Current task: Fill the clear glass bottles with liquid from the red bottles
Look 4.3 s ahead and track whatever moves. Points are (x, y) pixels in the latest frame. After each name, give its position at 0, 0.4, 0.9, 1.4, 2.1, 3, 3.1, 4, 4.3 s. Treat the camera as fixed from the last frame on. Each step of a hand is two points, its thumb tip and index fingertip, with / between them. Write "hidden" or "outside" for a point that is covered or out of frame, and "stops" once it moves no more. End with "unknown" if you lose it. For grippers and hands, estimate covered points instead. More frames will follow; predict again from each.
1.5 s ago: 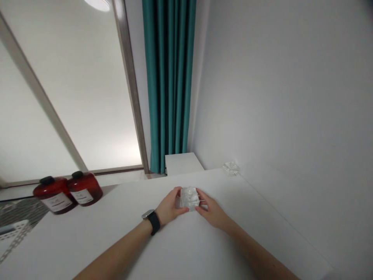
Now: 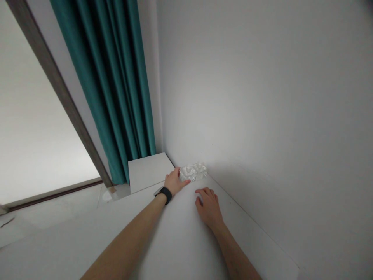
left hand: (188, 181)/(182, 171) (189, 181)/(183, 172) (189, 181)/(183, 171) (184, 192)/(177, 176) (54, 272)/(57, 278) outside outside outside outside
right hand: (200, 198)/(195, 193) (200, 198)/(195, 193) (200, 198)/(194, 193) (200, 197)/(195, 193) (196, 201)/(192, 196) outside outside outside outside

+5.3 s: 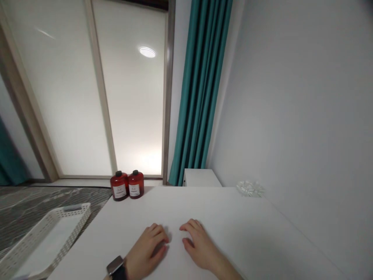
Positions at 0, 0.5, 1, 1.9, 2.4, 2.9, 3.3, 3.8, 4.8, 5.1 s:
clear square glass bottle: (245, 188) (242, 187) (224, 201) (165, 231) (170, 228) (170, 231) (170, 231) (175, 230) (179, 239) (178, 241)
clear square glass bottle: (257, 190) hidden hidden (200, 214) (212, 208) stops
red bottle with white label: (119, 187) (119, 187) (119, 187) (119, 187) (119, 187) (119, 187) (112, 198) (156, 211) (159, 209) (159, 209)
small black bottle cap: (118, 173) (118, 173) (118, 173) (118, 173) (118, 173) (118, 173) (111, 184) (157, 195) (161, 194) (161, 194)
right hand: (188, 239)/(180, 232) (244, 178)/(247, 175) (226, 191)/(229, 191) (206, 210)/(202, 201) (171, 243)/(180, 210) (174, 241)/(180, 211) (175, 242)/(179, 211) (179, 242)/(180, 214) (188, 245)/(182, 221) (179, 208)/(174, 208)

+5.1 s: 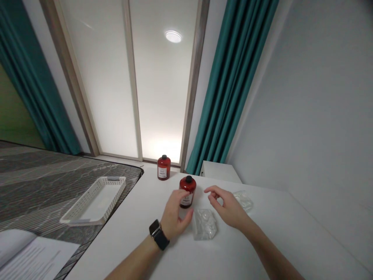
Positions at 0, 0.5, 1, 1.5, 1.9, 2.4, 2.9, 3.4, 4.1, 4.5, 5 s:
small black bottle cap: (189, 179) (189, 180) (191, 182) (191, 181) (192, 180) (192, 181) (191, 183) (193, 183) (205, 183) (215, 203) (215, 203)
left hand: (190, 208)/(190, 193) (191, 205)/(186, 186) (193, 208)/(189, 186) (192, 209)/(189, 189) (193, 209)/(189, 188) (193, 209)/(189, 188) (193, 208)/(189, 186) (193, 209)/(189, 186) (193, 209)/(190, 186) (190, 205)/(186, 183) (178, 191)/(175, 177)
right hand: (209, 195)/(203, 193) (182, 181)/(185, 181) (188, 183)/(187, 184) (189, 183)/(188, 184) (190, 183)/(188, 185) (191, 183)/(185, 182) (196, 182)/(187, 181) (191, 186)/(192, 185) (205, 188)/(204, 183) (216, 206)/(215, 202) (215, 206)/(214, 203)

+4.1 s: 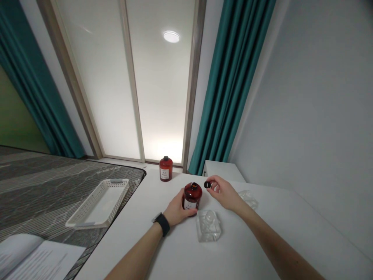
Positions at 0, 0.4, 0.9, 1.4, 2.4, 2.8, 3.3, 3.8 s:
small black bottle cap: (207, 184) (219, 204) (219, 204) (218, 204) (218, 204) hidden hidden hidden
left hand: (197, 211)/(193, 188) (193, 207)/(188, 185) (181, 193)/(177, 179) (205, 235)/(209, 214) (208, 244)/(206, 215) stops
right hand: (208, 189)/(207, 184) (220, 208)/(219, 204) (219, 207)/(218, 204) (224, 207)/(219, 199) (206, 220)/(207, 214) (208, 225)/(203, 220) (208, 220)/(209, 216) (213, 216)/(204, 214)

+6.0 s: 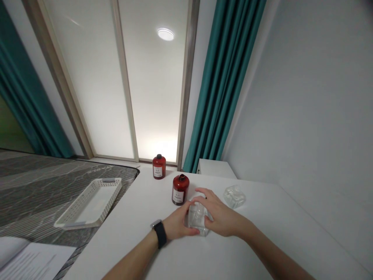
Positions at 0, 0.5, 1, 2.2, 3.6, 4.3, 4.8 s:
white pump dispenser top with tube: (200, 210) (199, 210) hidden (211, 200) (212, 200) (217, 198) (219, 203)
right hand: (206, 219)/(192, 206) (207, 218)/(193, 206) (199, 213)/(195, 214) (208, 201)/(201, 193) (208, 200)/(202, 191) (214, 200)/(209, 191) (217, 205)/(213, 197)

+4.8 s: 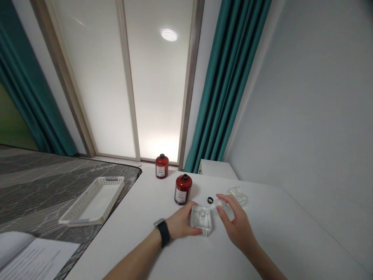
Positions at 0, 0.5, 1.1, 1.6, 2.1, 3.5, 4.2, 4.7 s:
red bottle with white label: (183, 190) (183, 190) (183, 190) (183, 190) (183, 190) (183, 190) (181, 188) (177, 203)
white pump dispenser top with tube: (222, 204) (230, 203) (225, 205) (220, 208) (219, 209) (220, 208) (220, 208) hidden
left hand: (201, 235)/(199, 212) (201, 235)/(200, 212) (201, 235)/(199, 212) (201, 234)/(199, 211) (201, 234)/(200, 211) (191, 210)/(190, 213) (186, 195)/(179, 178) (179, 217)/(180, 191)
right hand: (220, 206)/(216, 198) (234, 201)/(232, 196) (223, 204)/(225, 203) (220, 209)/(221, 201) (219, 210)/(220, 203) (204, 233)/(206, 205) (199, 233)/(201, 209) (207, 229)/(205, 203)

